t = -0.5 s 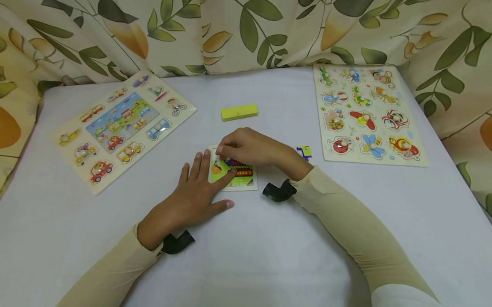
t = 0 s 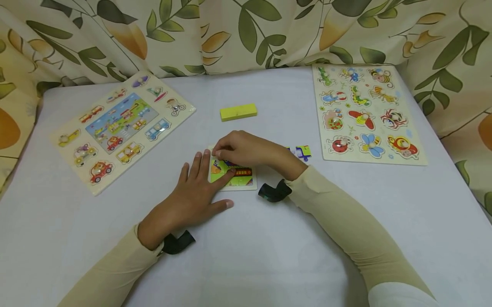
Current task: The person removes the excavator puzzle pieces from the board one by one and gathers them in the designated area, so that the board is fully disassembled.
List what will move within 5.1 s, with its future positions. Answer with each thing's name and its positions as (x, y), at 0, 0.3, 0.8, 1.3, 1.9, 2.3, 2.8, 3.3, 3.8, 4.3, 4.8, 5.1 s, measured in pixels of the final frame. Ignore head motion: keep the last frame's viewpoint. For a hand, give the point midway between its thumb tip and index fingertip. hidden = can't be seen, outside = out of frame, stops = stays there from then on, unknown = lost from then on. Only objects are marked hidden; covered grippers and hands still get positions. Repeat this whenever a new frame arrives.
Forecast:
green and orange jigsaw piece with excavator bucket: (218, 166) (218, 166) (219, 164) (224, 156) (239, 157) (251, 160) (263, 166) (270, 171) stops
right hand: (224, 157) (224, 158) (225, 160) (231, 153) (246, 153) (258, 155) (269, 161) (275, 169) (275, 170) (277, 167) (274, 162) (269, 159)

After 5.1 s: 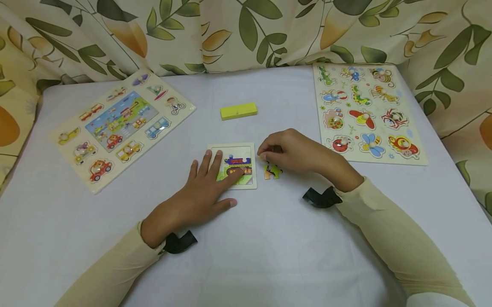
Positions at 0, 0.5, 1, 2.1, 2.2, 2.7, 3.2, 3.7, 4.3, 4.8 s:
blue jigsaw piece with excavator front body: (231, 164) (231, 164) (231, 164) (231, 164) (231, 164) (232, 164) (233, 163) (233, 163) (234, 162) (240, 151)
right hand: (269, 158) (257, 155) (246, 153) (237, 153) (237, 154) (235, 157) (239, 159) (239, 160) (240, 161) (247, 147)

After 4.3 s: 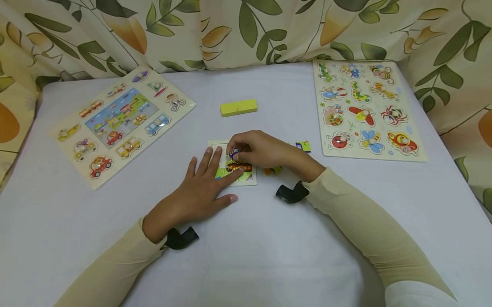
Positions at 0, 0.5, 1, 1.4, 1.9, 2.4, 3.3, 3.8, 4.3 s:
blue jigsaw piece with excavator front body: (234, 159) (240, 148) (252, 147) (261, 151) (275, 154) (286, 163) (289, 167) stops
right hand: (240, 157) (246, 143) (258, 142) (268, 146) (281, 147) (293, 157) (296, 161) (295, 159) (288, 153)

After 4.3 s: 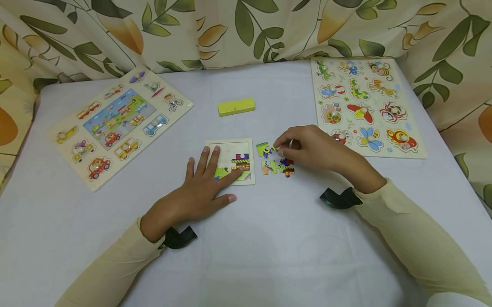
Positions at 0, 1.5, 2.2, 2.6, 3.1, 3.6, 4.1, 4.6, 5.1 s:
jigsaw piece with striped excavator rear body: (242, 159) (242, 159) (242, 159) (240, 160) (241, 160) (242, 159) (251, 158) (265, 157) (284, 158)
left hand: (248, 183) (256, 189) unknown
right hand: (286, 151) (248, 150) (244, 154) (244, 156) (246, 159) (247, 156) (256, 154) (270, 154) (289, 156)

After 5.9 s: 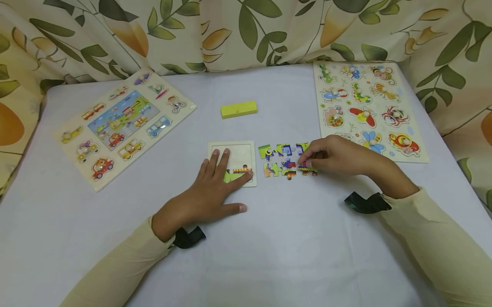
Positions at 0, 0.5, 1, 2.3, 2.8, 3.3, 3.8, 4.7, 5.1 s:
right hand: (313, 166) (313, 166) (313, 164) (283, 151) (256, 153) (236, 156) (227, 160) (224, 165) (227, 166)

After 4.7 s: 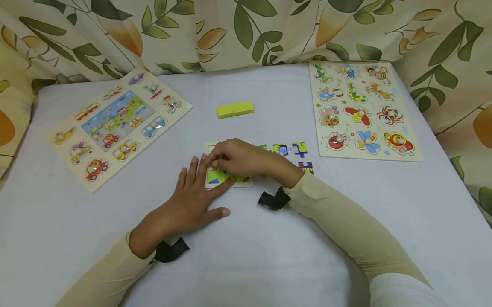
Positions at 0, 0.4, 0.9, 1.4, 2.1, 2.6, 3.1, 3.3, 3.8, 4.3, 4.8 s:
green jigsaw piece with blue corner: (214, 176) (216, 174) (213, 173) (221, 162) (239, 168) (256, 175) (267, 185) (271, 188) (272, 190) stops
right hand: (220, 165) (224, 167) (224, 167) (228, 155) (247, 160) (263, 170) (274, 180) (277, 182) (279, 186) (277, 185) (277, 181)

